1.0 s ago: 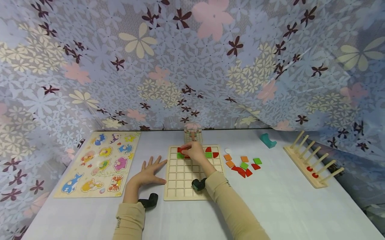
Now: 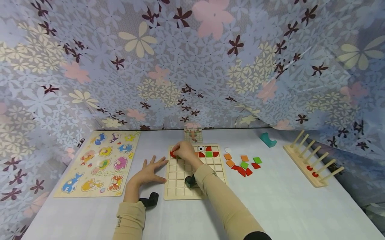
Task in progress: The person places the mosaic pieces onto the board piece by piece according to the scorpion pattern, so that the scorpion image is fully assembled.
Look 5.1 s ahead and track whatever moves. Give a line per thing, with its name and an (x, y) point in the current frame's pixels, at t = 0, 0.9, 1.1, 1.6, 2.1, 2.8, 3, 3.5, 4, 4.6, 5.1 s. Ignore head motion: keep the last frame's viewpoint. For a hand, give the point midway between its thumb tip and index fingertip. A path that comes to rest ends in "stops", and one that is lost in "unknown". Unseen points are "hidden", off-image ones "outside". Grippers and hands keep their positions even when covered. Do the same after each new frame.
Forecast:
round white eye tile: (227, 149) (227, 149) (227, 149) (227, 149) (227, 149) (227, 149) (227, 149) (227, 150) (225, 145) (219, 142) (214, 141)
right hand: (178, 152) (181, 153) (183, 152) (205, 145) (229, 144) (230, 149) (231, 149) (231, 150) (227, 145) (222, 142) (217, 140)

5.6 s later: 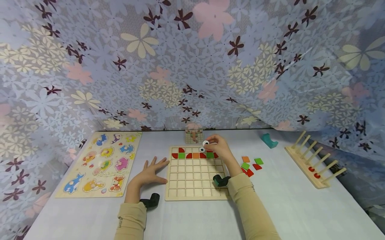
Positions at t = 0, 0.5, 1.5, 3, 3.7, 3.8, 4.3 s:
round white eye tile: (206, 143) (195, 143) (189, 149) stops
right hand: (210, 142) (198, 141) (193, 147) (195, 144) (210, 146) (212, 147) (227, 149)

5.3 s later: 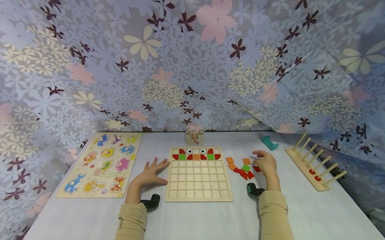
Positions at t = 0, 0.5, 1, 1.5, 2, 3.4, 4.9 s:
green square tile: (258, 162) (257, 162) (254, 157) (222, 153) (206, 161) stops
right hand: (257, 156) (260, 160) (257, 155) (226, 150) (213, 159) (212, 163) (244, 164)

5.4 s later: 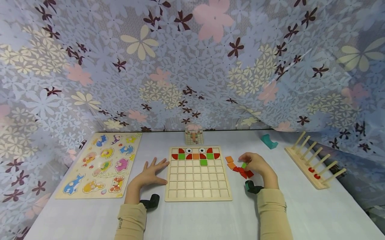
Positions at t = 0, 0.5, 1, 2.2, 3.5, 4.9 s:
green square tile: (244, 166) (244, 165) (240, 159) (193, 159) (189, 162) (189, 162)
right hand: (246, 166) (246, 164) (241, 156) (198, 158) (196, 160) (240, 154)

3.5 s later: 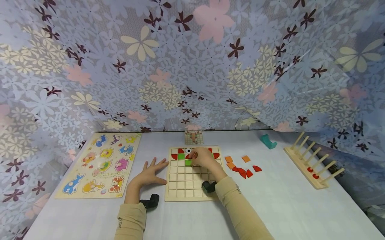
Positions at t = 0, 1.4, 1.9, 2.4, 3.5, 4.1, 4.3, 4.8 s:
red quarter-circle tile: (257, 169) (257, 169) (257, 169) (257, 166) (236, 157) (210, 162) (204, 168) (203, 168)
right hand: (196, 160) (240, 154) (253, 161) (257, 166) (238, 156) (215, 160) (210, 166) (208, 166)

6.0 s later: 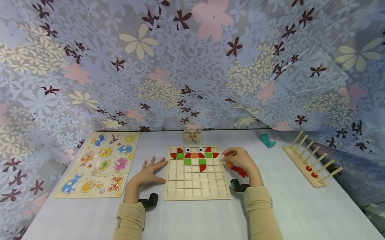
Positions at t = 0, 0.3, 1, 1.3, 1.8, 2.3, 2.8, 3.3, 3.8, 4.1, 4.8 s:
red quarter-circle tile: (240, 170) (240, 170) (238, 169) (238, 167) (239, 165) (234, 151) (223, 149) (204, 156) (188, 166) stops
right hand: (228, 156) (240, 158) (242, 168) (243, 168) (241, 166) (236, 151) (227, 149) (206, 155) (192, 165) (192, 166) (197, 163)

